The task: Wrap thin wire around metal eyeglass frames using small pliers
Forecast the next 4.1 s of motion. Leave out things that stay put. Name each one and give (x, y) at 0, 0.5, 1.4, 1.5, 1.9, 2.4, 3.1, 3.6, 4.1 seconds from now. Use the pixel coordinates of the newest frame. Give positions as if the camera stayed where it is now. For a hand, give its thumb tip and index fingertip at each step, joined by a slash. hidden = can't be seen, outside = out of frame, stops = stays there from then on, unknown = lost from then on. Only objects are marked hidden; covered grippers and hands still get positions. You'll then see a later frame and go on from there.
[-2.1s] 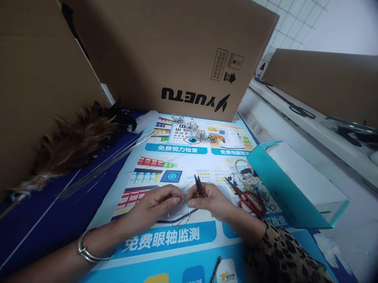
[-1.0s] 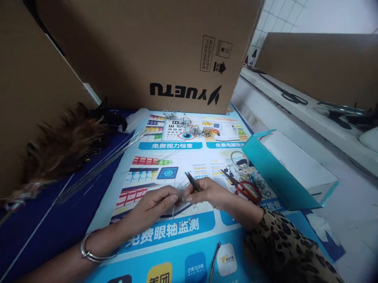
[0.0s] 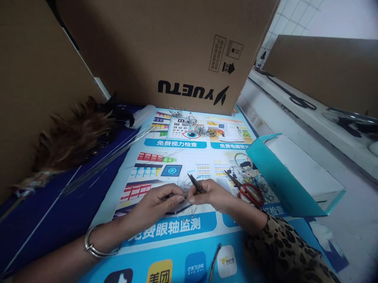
small yellow-handled pliers: (200, 189) (201, 187) (201, 183) (201, 184) (207, 180) (206, 180) (207, 184) (208, 185) (204, 184)
thin metal eyeglass frame with wire: (185, 197) (185, 196) (179, 186) (179, 185) (183, 184) stops
left hand: (183, 197)/(186, 200) (182, 195)/(185, 198) (168, 176)/(170, 177) (167, 175)/(169, 177) (170, 178)/(173, 180) (177, 185)/(180, 188) (178, 186)/(180, 195) (177, 187)/(177, 193) (177, 188)/(177, 193)
right hand: (190, 201)/(190, 199) (188, 196)/(190, 194) (193, 191)/(188, 189) (191, 192)/(189, 191) (196, 182)/(197, 183) (196, 179)/(198, 182) (196, 183)/(197, 184) (197, 182)/(198, 185) (193, 185)/(194, 186)

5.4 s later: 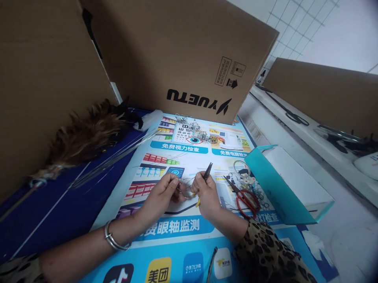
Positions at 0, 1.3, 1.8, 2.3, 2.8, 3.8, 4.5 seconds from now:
small yellow-handled pliers: (204, 179) (192, 196) (188, 200) stops
thin metal eyeglass frame with wire: (185, 189) (173, 171) (187, 183) (191, 190) (182, 178) (185, 179) (187, 178)
left hand: (181, 180)/(181, 186) (166, 162)/(163, 165) (177, 173)/(174, 176) (185, 184)/(180, 187) (178, 168)/(175, 173) (180, 173)/(179, 178) (181, 176)/(178, 182)
right hand: (199, 174)/(198, 177) (187, 201)/(191, 194) (193, 191)/(198, 173) (199, 188)/(194, 174) (184, 188)/(192, 164) (182, 187)/(189, 164) (192, 183)/(191, 165)

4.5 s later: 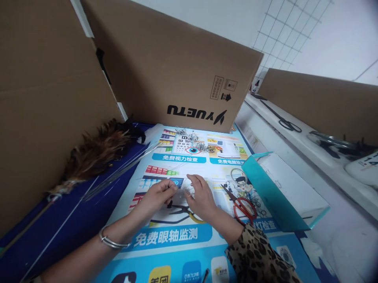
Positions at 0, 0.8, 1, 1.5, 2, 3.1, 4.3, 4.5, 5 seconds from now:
thin metal eyeglass frame with wire: (184, 189) (180, 189) (181, 191) (181, 194) (181, 194) (177, 191) stops
left hand: (178, 187)/(176, 193) (173, 184)/(170, 190) (177, 187)/(173, 192) (176, 187)/(173, 192) (179, 196)/(174, 199) (175, 186)/(170, 189) (173, 190)/(169, 193) (172, 190)/(169, 193) (173, 192)/(172, 197)
right hand: (189, 193)/(188, 176) (192, 187)/(190, 177) (190, 189)/(188, 179) (193, 186)/(187, 183) (190, 188)/(187, 186) (181, 201)/(184, 181) (184, 195)/(185, 189) (186, 194)/(184, 190) (186, 194)/(181, 190)

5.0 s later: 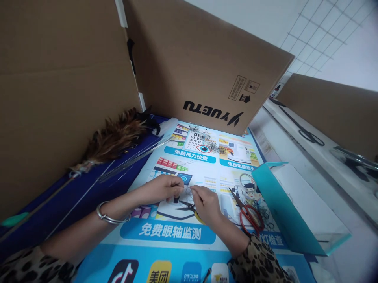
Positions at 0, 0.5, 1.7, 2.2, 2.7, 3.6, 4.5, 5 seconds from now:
left hand: (183, 189)/(182, 194) (185, 183)/(183, 190) (187, 183)/(184, 189) (188, 182)/(184, 189) (189, 187)/(187, 192) (187, 190)/(186, 193) (187, 188)/(186, 190) (187, 187)/(187, 190)
right hand: (194, 193)/(190, 188) (195, 192)/(190, 187) (197, 190)/(192, 189) (192, 194)/(192, 190) (193, 194)/(190, 195) (194, 192)/(190, 196) (198, 188)/(195, 187) (196, 189)/(193, 192)

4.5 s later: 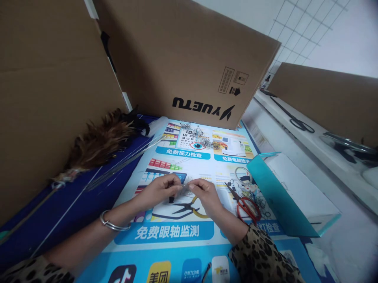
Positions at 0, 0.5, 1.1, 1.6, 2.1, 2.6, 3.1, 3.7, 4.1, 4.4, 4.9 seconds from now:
right hand: (192, 185)/(189, 185) (190, 187)/(188, 190) (188, 190)/(186, 193) (186, 191)/(185, 196) (186, 192)/(184, 195) (185, 192)/(185, 198) (186, 193)/(186, 198) (187, 192)/(188, 194) stops

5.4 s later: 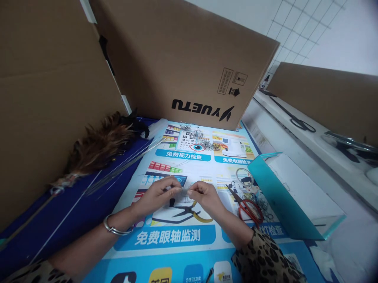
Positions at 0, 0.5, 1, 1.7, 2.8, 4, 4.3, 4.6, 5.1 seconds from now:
small yellow-handled pliers: (190, 210) (190, 210) (189, 207) (190, 206) (202, 191) (193, 184) (195, 184) (195, 184) (192, 186)
thin metal eyeglass frame with wire: (184, 192) (186, 189) (178, 181) (179, 184) (181, 186) stops
left hand: (180, 188)/(180, 192) (177, 187)/(177, 191) (170, 179)/(171, 180) (171, 180)/(173, 183) (173, 182)/(174, 184) (180, 191)/(181, 188) (176, 185)/(178, 187) stops
right hand: (189, 192)/(190, 194) (197, 183)/(193, 185) (195, 222)/(191, 198) (194, 212)/(194, 205) (204, 195)/(205, 192) (188, 188)/(188, 191) (190, 187)/(190, 190) (191, 187)/(191, 190) (188, 190)/(186, 192)

